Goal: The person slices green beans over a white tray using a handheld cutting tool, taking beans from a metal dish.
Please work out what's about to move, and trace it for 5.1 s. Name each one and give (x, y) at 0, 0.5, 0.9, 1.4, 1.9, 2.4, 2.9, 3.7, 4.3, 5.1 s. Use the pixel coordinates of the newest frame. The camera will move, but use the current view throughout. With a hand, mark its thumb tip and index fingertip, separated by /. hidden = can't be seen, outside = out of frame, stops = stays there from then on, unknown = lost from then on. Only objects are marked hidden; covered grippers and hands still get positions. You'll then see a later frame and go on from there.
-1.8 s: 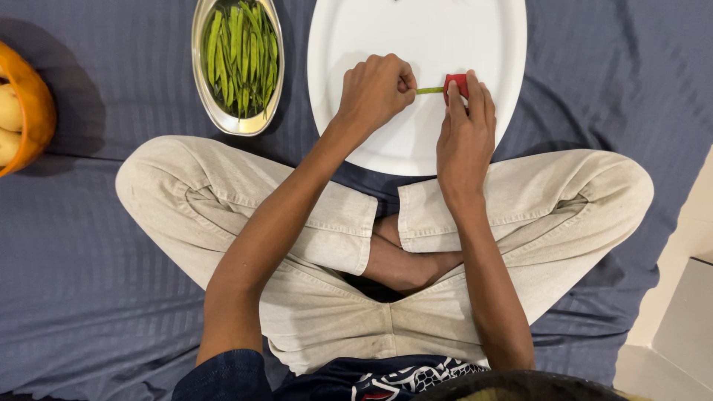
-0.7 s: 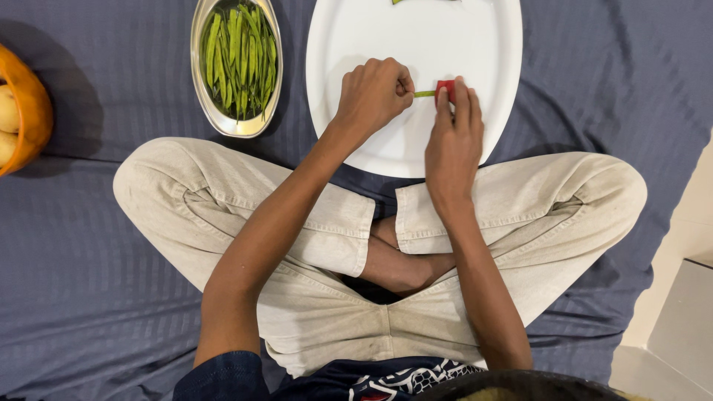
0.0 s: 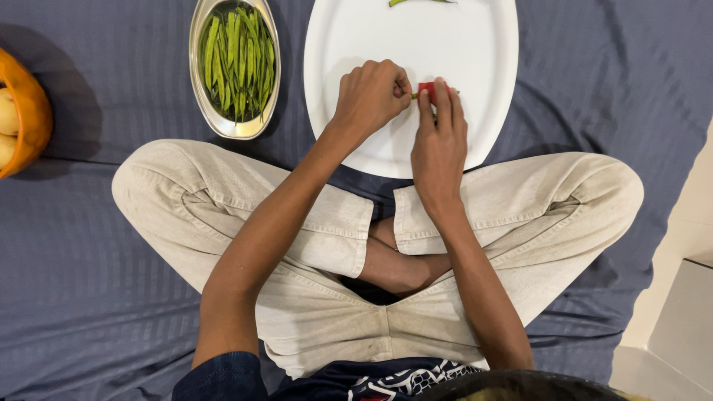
small red cutting tool: (430, 96) (442, 94) (450, 94) (447, 92) (449, 93) (453, 92) (440, 94) (433, 94) (461, 87) (428, 89)
right hand: (430, 122)/(427, 90) (438, 120)/(437, 87) (447, 118)/(450, 90) (445, 113)/(446, 88) (446, 116)/(448, 87) (449, 115)/(453, 87) (441, 116)/(438, 88) (436, 122)/(429, 89) (456, 109)/(461, 79) (429, 111)/(428, 84)

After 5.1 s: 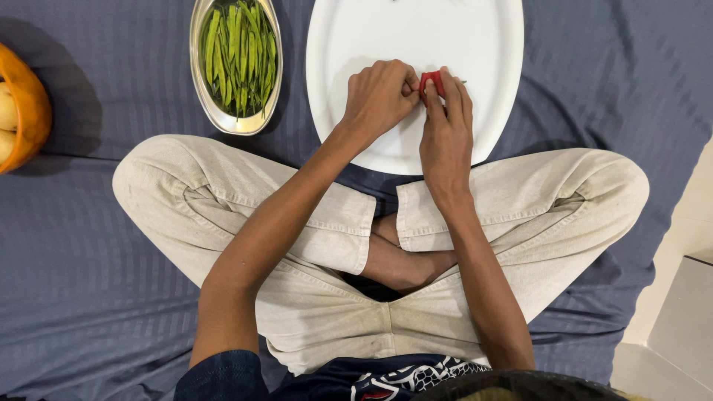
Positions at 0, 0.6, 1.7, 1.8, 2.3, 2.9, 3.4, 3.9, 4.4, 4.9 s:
small red cutting tool: (432, 86) (433, 86) (434, 91) (451, 86) (449, 90) (463, 89) (462, 89) (455, 89) stops
right hand: (433, 108)/(432, 80) (431, 107)/(429, 79) (437, 112)/(431, 87) (453, 108)/(450, 79) (449, 109)/(447, 82) (458, 113)/(461, 83) (459, 114)/(459, 86) (456, 113)/(453, 83) stops

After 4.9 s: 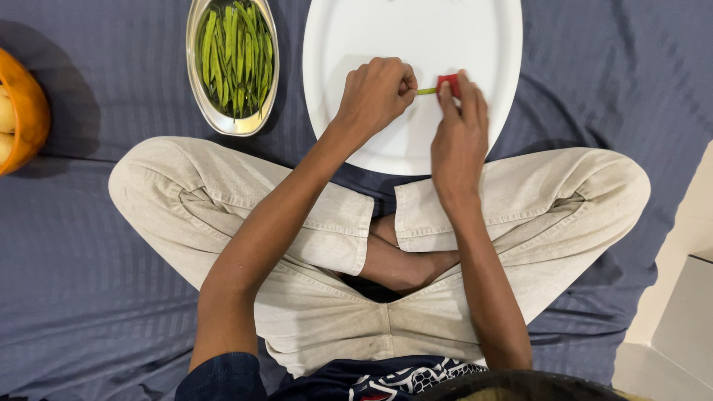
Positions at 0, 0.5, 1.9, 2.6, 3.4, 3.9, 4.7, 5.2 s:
small red cutting tool: (449, 88) (435, 90) (444, 89) (437, 92) (468, 83) (455, 83) (428, 86) (430, 84)
right hand: (452, 112)/(447, 81) (440, 117)/(431, 86) (444, 119)/(442, 84) (443, 118)/(432, 87) (464, 108)/(470, 78) (457, 108)/(455, 76) (436, 109)/(426, 81) (437, 110)/(426, 79)

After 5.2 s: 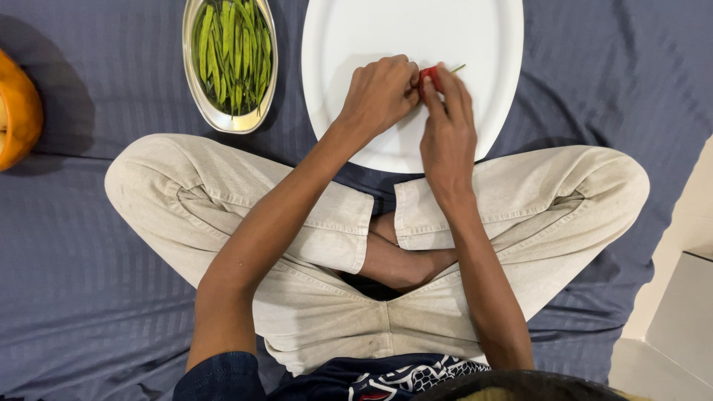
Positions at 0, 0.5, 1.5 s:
small red cutting tool: (430, 82) (434, 84) (446, 84)
right hand: (437, 108)/(427, 77) (442, 109)/(432, 79) (450, 107)/(444, 79)

